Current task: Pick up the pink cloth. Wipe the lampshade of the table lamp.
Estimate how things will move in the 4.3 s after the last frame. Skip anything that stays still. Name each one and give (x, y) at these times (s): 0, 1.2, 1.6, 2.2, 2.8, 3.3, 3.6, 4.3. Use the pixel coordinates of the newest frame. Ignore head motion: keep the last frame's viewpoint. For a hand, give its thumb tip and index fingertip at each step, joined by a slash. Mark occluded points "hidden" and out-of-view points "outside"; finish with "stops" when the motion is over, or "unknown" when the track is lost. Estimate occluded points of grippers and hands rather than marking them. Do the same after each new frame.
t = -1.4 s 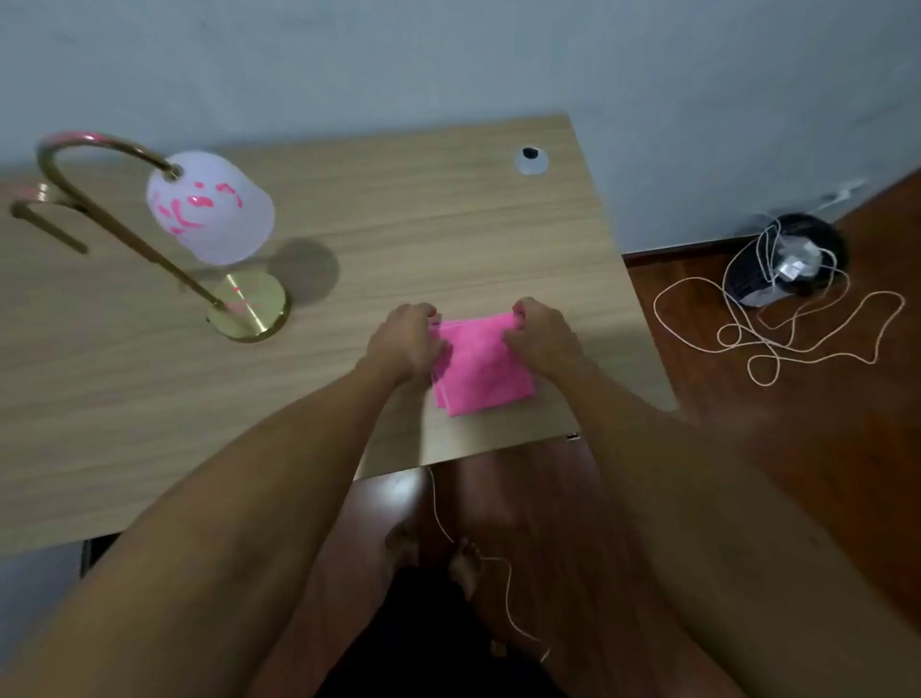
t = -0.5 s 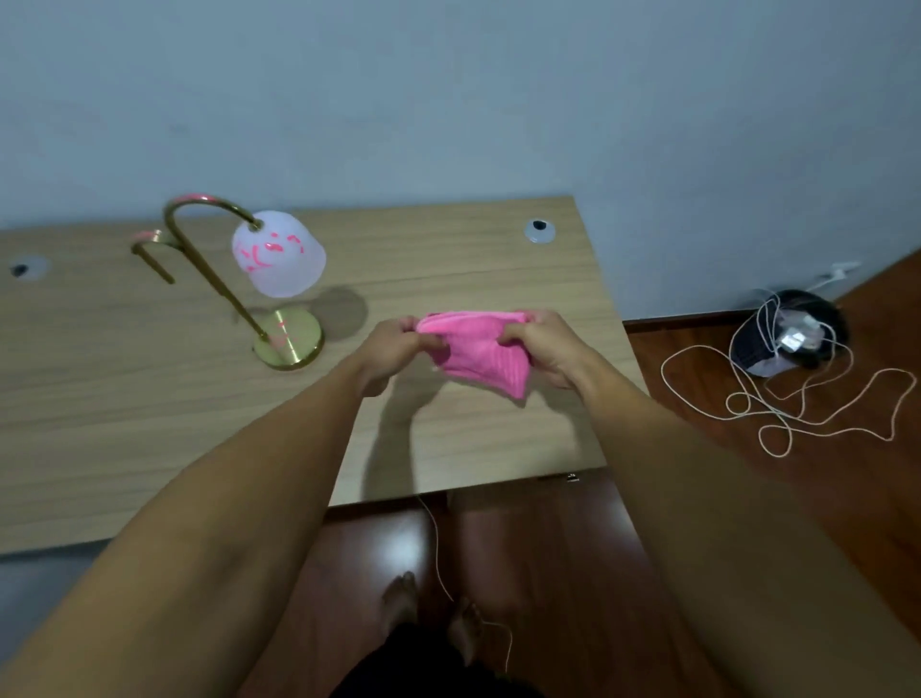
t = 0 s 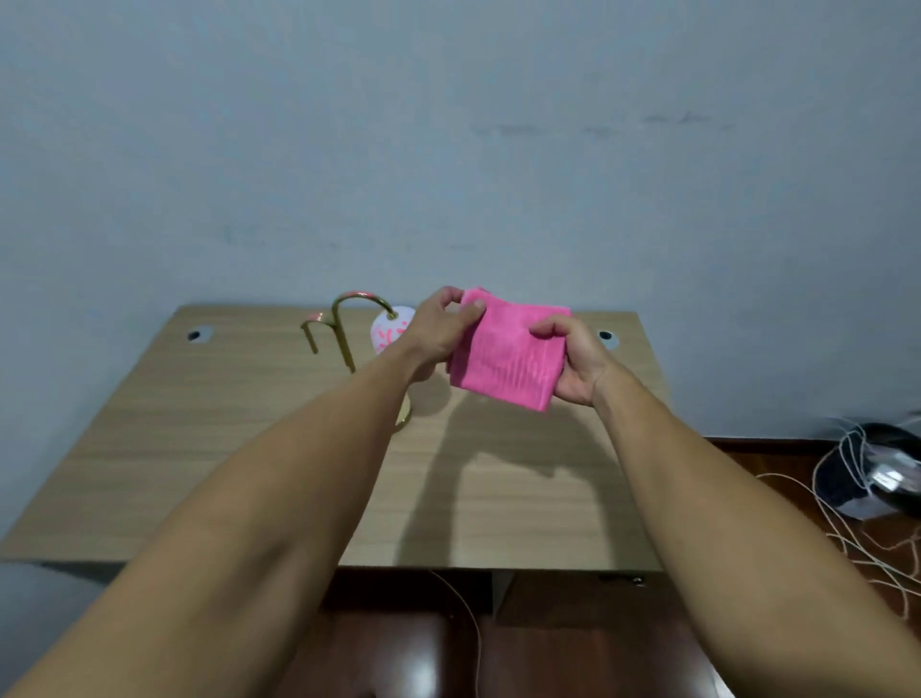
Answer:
pink cloth: (508, 350) (392, 319) (411, 322) (419, 336) (407, 319) (424, 348) (382, 340) (385, 345)
left hand: (483, 300)/(476, 308) (333, 307)/(341, 306) (333, 307)/(337, 316) stops
right hand: (527, 340)/(511, 332) (352, 333)/(405, 306) (377, 325)/(422, 317) (384, 336)/(422, 334) (378, 314)/(415, 302) (387, 344)/(434, 332) (337, 365)/(389, 331) (351, 383)/(376, 329)

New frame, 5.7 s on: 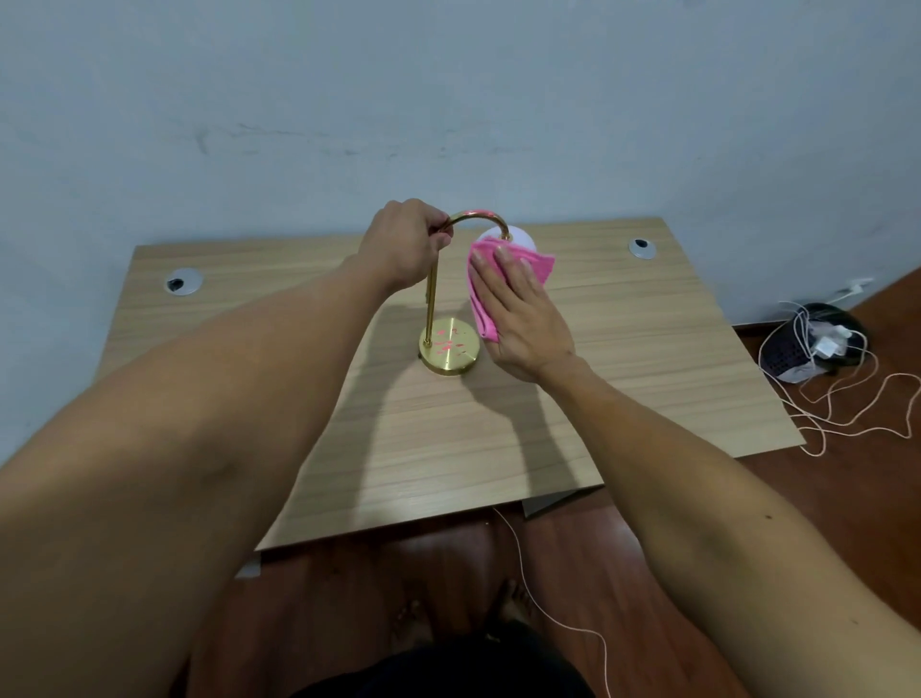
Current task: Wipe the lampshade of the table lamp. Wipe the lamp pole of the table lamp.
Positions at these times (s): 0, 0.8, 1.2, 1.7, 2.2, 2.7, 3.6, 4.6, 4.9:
pink cloth: (507, 285) (562, 302) (516, 298) (511, 287) (501, 312) (483, 348) (524, 194) (475, 227) (472, 230)
left hand: (442, 232)/(448, 243) (444, 234)/(451, 245) (444, 233)/(450, 244) (443, 235)/(450, 248) (445, 232)/(451, 243) (443, 233)/(451, 246) (446, 258)/(423, 219) (400, 283)/(399, 291) (399, 282)/(399, 293)
right hand: (479, 315)/(478, 265) (585, 272)/(558, 279) (470, 325)/(520, 285) (467, 299)/(518, 266) (461, 341)/(495, 289) (471, 363)/(484, 319) (517, 175)/(502, 178) (440, 250)/(451, 197) (436, 260)/(442, 202)

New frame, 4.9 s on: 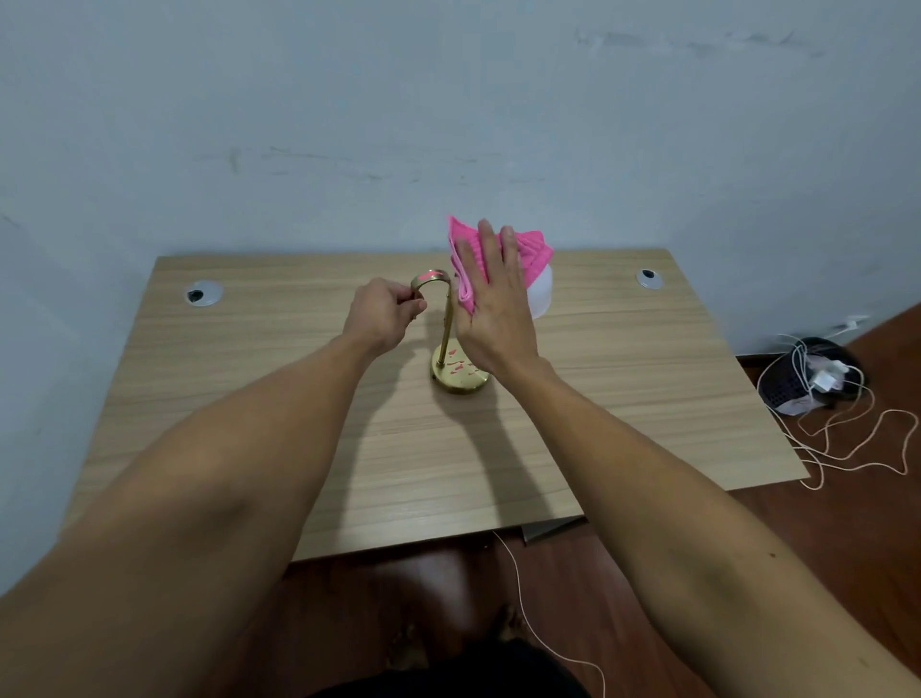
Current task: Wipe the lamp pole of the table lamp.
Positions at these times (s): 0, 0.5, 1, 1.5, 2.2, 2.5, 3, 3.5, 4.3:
pink cloth: (497, 259) (508, 257) (487, 300) (481, 281) (489, 279) (464, 319) (513, 242) (463, 294) (459, 322)
right hand: (460, 286)/(469, 232) (478, 265)/(501, 223) (467, 324)/(466, 289) (498, 239)/(487, 254) (516, 251)/(507, 257) (473, 286)/(460, 312) (491, 263)/(522, 217) (449, 337)/(453, 276) (461, 302)/(444, 320)

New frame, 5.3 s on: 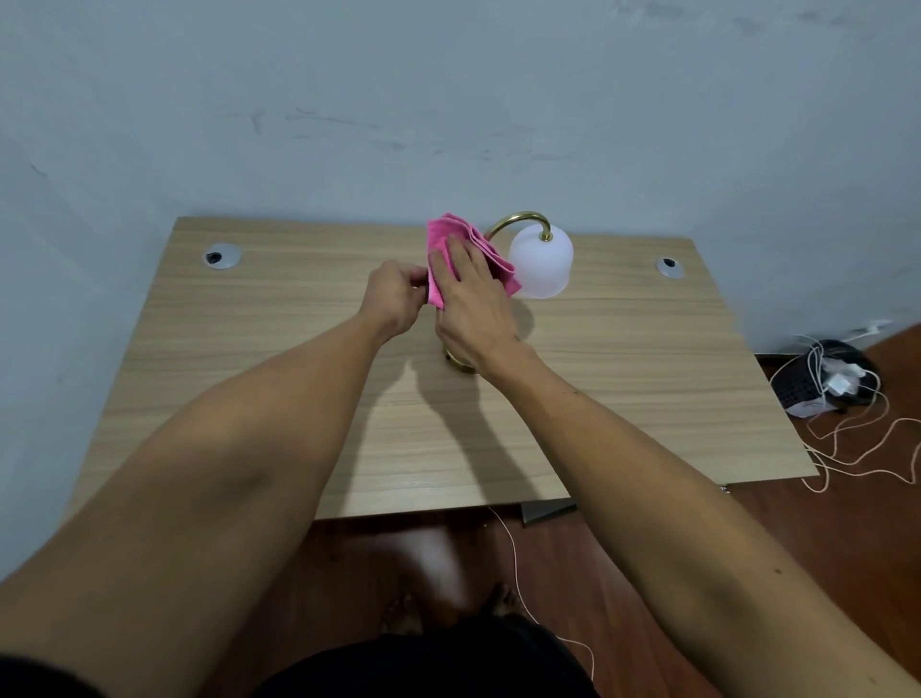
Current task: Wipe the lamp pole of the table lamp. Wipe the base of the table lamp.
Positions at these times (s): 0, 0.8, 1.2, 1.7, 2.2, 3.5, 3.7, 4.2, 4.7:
pink cloth: (466, 259) (467, 264) (466, 263) (473, 277) (466, 263) (532, 359) (520, 343) (491, 332) (486, 328)
left hand: (426, 294)/(439, 291) (428, 296)/(441, 291) (431, 293)/(442, 287) (438, 294)/(438, 287) (435, 294)/(441, 286) (450, 308)/(442, 316) (464, 298)/(451, 295) (467, 287)/(462, 293) (464, 288)/(461, 293)
right hand: (450, 305)/(442, 254) (459, 308)/(443, 255) (458, 309)/(447, 263) (480, 301)/(464, 283) (457, 302)/(442, 258) (550, 320)/(535, 320) (532, 309)/(523, 306) (485, 356)/(468, 338) (489, 345)/(472, 335)

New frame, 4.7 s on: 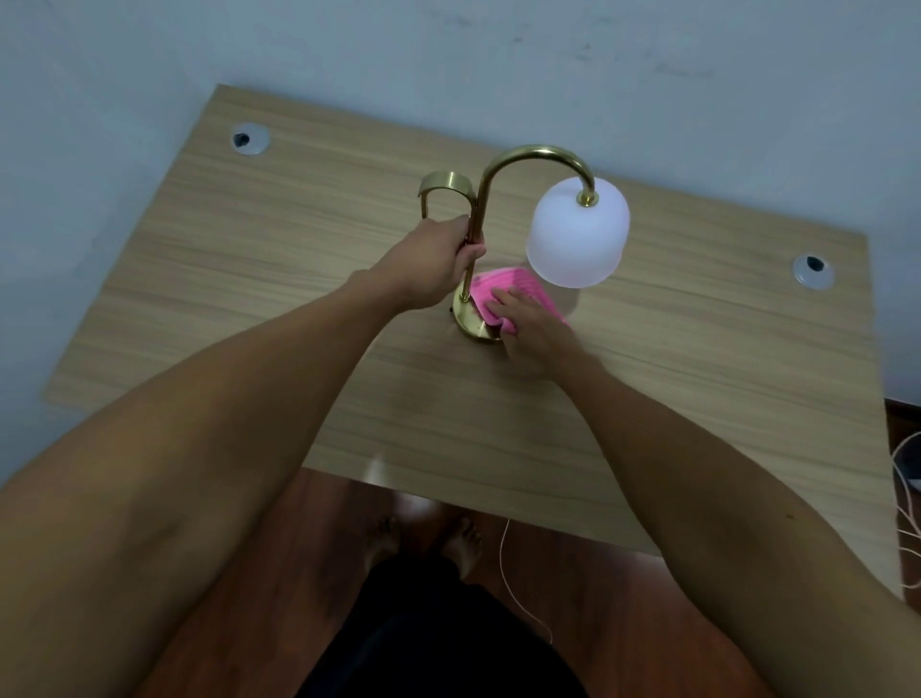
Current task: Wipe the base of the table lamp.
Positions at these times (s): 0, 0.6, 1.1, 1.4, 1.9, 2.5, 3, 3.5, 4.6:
pink cloth: (511, 298) (507, 310) (509, 314) (503, 317) (513, 294) (493, 345) (525, 316) (497, 342) (529, 318)
right hand: (505, 320)/(494, 301) (481, 341)/(474, 327) (510, 346)/(499, 342) (509, 343)/(487, 329) (496, 315)/(483, 288) (456, 361)/(460, 337) (535, 301)/(513, 293) (467, 354)/(488, 336) (521, 326)/(522, 289)

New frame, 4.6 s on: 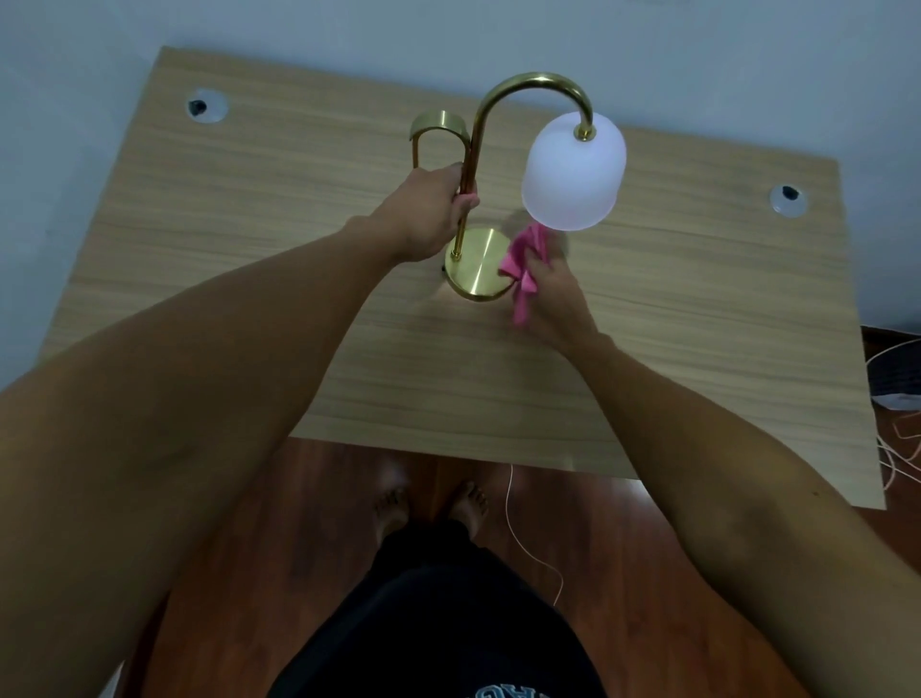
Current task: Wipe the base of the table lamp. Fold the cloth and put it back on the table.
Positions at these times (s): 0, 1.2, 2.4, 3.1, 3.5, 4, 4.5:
pink cloth: (524, 269) (525, 275) (431, 292) (455, 331) (543, 341) (680, 368) (728, 385)
left hand: (475, 196)/(471, 200) (474, 196)/(470, 199) (472, 195)/(468, 199) (418, 258)/(423, 287) (515, 326)/(518, 300) (658, 325)/(640, 316) (695, 340)/(680, 343)
right hand: (517, 278)/(514, 241) (517, 268)/(523, 265) (436, 313)/(424, 294) (469, 308)/(466, 292) (571, 307)/(558, 298) (744, 341)/(718, 335) (787, 356)/(764, 353)

